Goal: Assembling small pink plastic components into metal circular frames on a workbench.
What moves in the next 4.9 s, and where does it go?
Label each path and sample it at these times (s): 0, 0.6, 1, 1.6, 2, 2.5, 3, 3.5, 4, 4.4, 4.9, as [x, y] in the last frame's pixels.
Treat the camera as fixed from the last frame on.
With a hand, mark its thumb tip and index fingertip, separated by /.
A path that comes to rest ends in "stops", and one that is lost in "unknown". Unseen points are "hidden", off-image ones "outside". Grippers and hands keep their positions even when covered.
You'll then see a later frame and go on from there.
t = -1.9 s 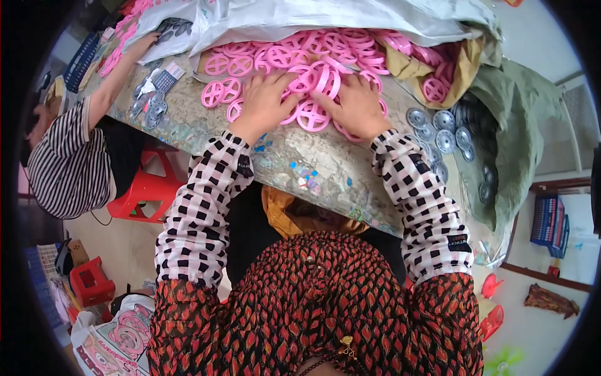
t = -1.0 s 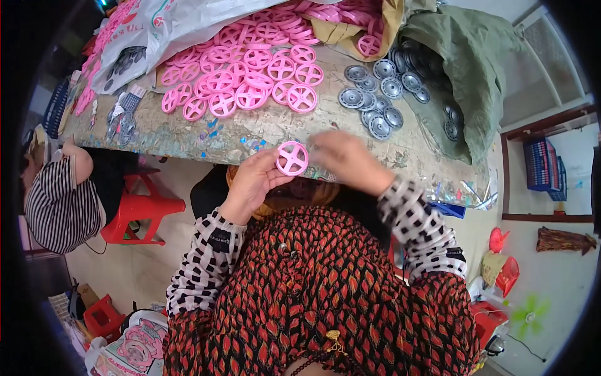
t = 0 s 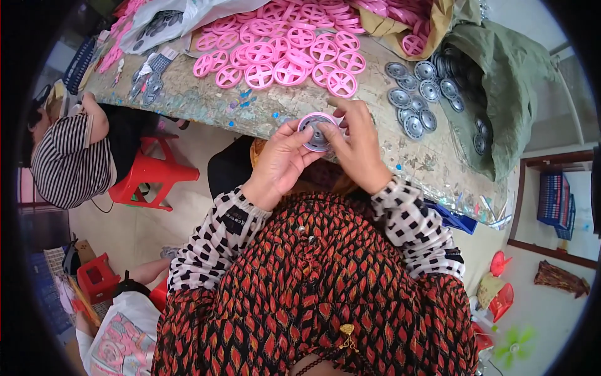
pink plastic wheel: [317, 131] [304, 161] [305, 176] hidden hidden hidden hidden hidden hidden hidden hidden
pink plastic wheel: [342, 84] [342, 84] [339, 82] [307, 113] [307, 119] [301, 130] [299, 168] [298, 168] hidden hidden hidden
pink plastic wheel: [325, 75] [325, 75] [325, 75] [325, 75] [325, 75] [325, 75] [325, 75] [325, 75] [305, 93] [300, 145] [311, 134]
gray metallic disc: [317, 133] [303, 162] [305, 176] hidden hidden hidden hidden hidden hidden hidden hidden
gray metallic disc: [396, 70] [396, 70] [396, 70] [391, 70] [336, 82] [302, 130] [301, 168] [301, 169] hidden hidden hidden
gray metallic disc: [399, 98] [399, 98] [399, 98] [399, 98] [399, 98] [399, 98] [399, 98] [399, 98] [399, 98] [393, 96] [351, 115]
left hand: [307, 127]/[313, 119] [308, 169]/[298, 151] [298, 183]/[291, 157] [299, 131]/[302, 119] [302, 138]/[290, 109] [306, 146]/[291, 115] [297, 165]/[301, 153] [298, 162]/[299, 154] [289, 147]/[288, 136] [306, 143]/[307, 137] [297, 126]/[312, 127]
right hand: [328, 124]/[332, 108] [309, 155]/[311, 147] [339, 98]/[344, 91] [389, 76]/[390, 69] [348, 81]/[349, 74] [307, 126]/[310, 116] [302, 164]/[303, 157] [308, 158]/[308, 147] [316, 104]/[318, 101] [387, 96]/[391, 87] [353, 113]/[354, 105]

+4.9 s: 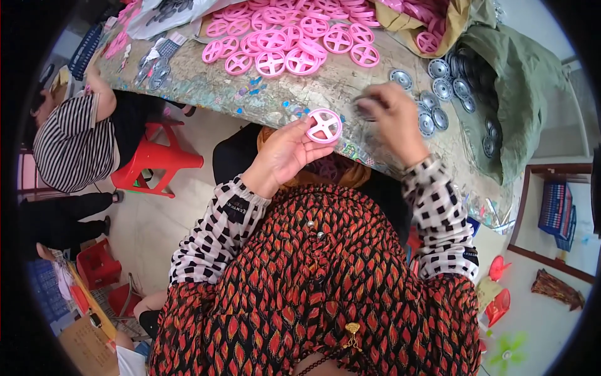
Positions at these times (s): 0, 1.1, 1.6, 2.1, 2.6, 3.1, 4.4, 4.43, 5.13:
pink plastic wheel: [323, 125] hidden [313, 166] hidden hidden hidden hidden hidden hidden
pink plastic wheel: [313, 48] [313, 48] [313, 48] [314, 44] [311, 125] [310, 124] [312, 176] [312, 176] hidden
pink plastic wheel: [300, 61] [300, 61] [300, 61] [300, 61] [300, 61] [300, 61] [300, 61] [300, 61] [316, 136]
gray metallic disc: [364, 108] hidden [314, 171] hidden hidden hidden hidden hidden hidden
gray metallic disc: [400, 80] [400, 80] [400, 80] [400, 80] [398, 78] [305, 127] hidden hidden hidden
left hand: [309, 116]/[324, 118] [316, 136]/[316, 123] [307, 164]/[312, 151] [295, 150]/[299, 136] [300, 121]/[305, 115] [302, 118]/[310, 110] [293, 164]/[288, 144] [293, 163]/[289, 144] [305, 137]/[309, 123]
right hand: [366, 106]/[368, 98] [324, 134]/[326, 121] [319, 161]/[319, 148] [318, 51]/[323, 43] [393, 85]/[399, 78] [325, 118]/[324, 106] [314, 140]/[313, 124] [313, 127]/[311, 112] [396, 127]/[402, 113]

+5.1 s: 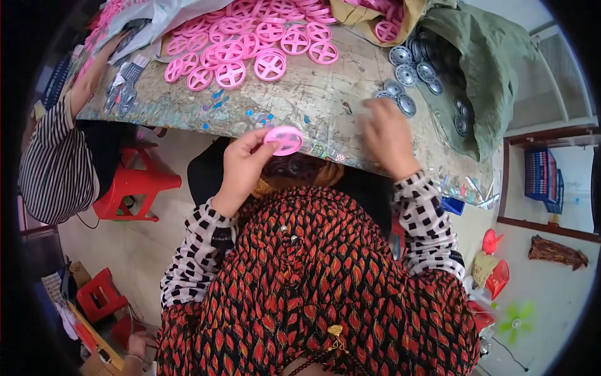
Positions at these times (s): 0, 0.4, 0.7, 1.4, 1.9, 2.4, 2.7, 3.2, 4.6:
pink plastic wheel: [283, 141] [291, 129] [283, 136] [278, 165] hidden hidden hidden hidden hidden
pink plastic wheel: [269, 66] [269, 66] [269, 66] [269, 66] [269, 66] [274, 134] [287, 131] [294, 129] hidden
pink plastic wheel: [230, 73] [230, 73] [230, 73] [230, 73] [230, 73] [230, 73] [230, 73] [230, 73] [278, 111]
gray metallic disc: [384, 107] [380, 102] [287, 137] [284, 167] hidden hidden hidden hidden hidden
gray metallic disc: [407, 105] [407, 105] [407, 105] [407, 105] [407, 105] [407, 105] [404, 104] [293, 130] hidden
left hand: [272, 144]/[275, 129] [275, 127]/[282, 122] [279, 132]/[285, 123] [285, 171]/[286, 153] [252, 161]/[253, 152] [263, 136]/[267, 130] [270, 134]/[275, 127] [283, 131]/[289, 120] [273, 126]/[272, 109]
right hand: [362, 121]/[366, 106] [379, 103]/[381, 95] [299, 126]/[300, 116] [288, 164]/[288, 154] [283, 96]/[279, 88] [331, 128]/[322, 116] [404, 102]/[414, 91] [299, 124]/[306, 111] [394, 96]/[393, 78]

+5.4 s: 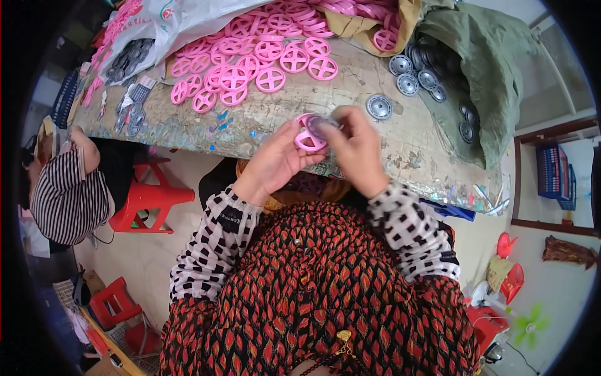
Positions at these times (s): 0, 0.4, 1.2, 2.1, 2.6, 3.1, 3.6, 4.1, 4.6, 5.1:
pink plastic wheel: [310, 133] [302, 150] hidden hidden hidden hidden hidden hidden hidden hidden
pink plastic wheel: [270, 80] [270, 80] [274, 79] [297, 133] [299, 149] [303, 189] hidden hidden hidden hidden
pink plastic wheel: hidden hidden hidden [235, 93] [235, 93] [235, 93] [245, 78] [267, 109] [272, 124] [280, 130]
gray metallic disc: [322, 126] [303, 152] hidden hidden hidden hidden hidden hidden hidden hidden
gray metallic disc: [378, 107] [378, 107] [384, 120] [299, 133] [299, 150] hidden hidden hidden hidden hidden
left hand: [298, 123]/[311, 122] [295, 139]/[306, 133] [271, 93]/[272, 87] [300, 147]/[288, 117] [295, 147]/[294, 132] [268, 152]/[268, 135] [247, 88]/[238, 66] [263, 125]/[267, 103] [269, 132]/[268, 111] [278, 128]/[277, 117]
right hand: [335, 124]/[347, 115] [310, 147]/[313, 133] [385, 118]/[393, 106] [303, 129]/[307, 115] [302, 142]/[306, 131] [314, 185]/[312, 166] [436, 72]/[451, 67] [396, 80]/[408, 64] [395, 77]/[400, 72] [390, 84]/[402, 74]

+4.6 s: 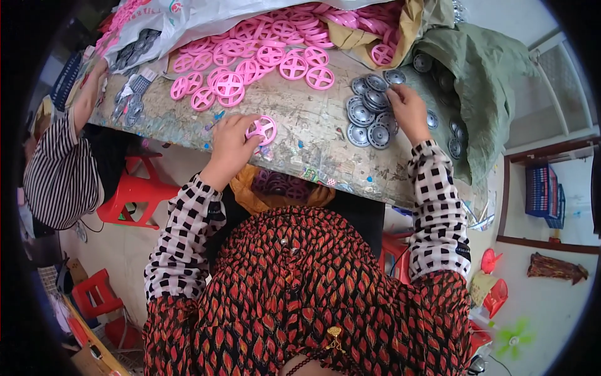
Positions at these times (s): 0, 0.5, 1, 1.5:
pink plastic wheel: [261, 131] [268, 137] [280, 142] [276, 152]
gray metallic disc: hidden [380, 96] [289, 144] [282, 151]
left hand: [258, 138]/[258, 118] [267, 134]/[267, 124] [276, 131]/[286, 127] [273, 144]/[280, 136]
right hand: [382, 90]/[388, 85] [378, 97]/[390, 88] [291, 146]/[297, 123] [288, 155]/[291, 138]

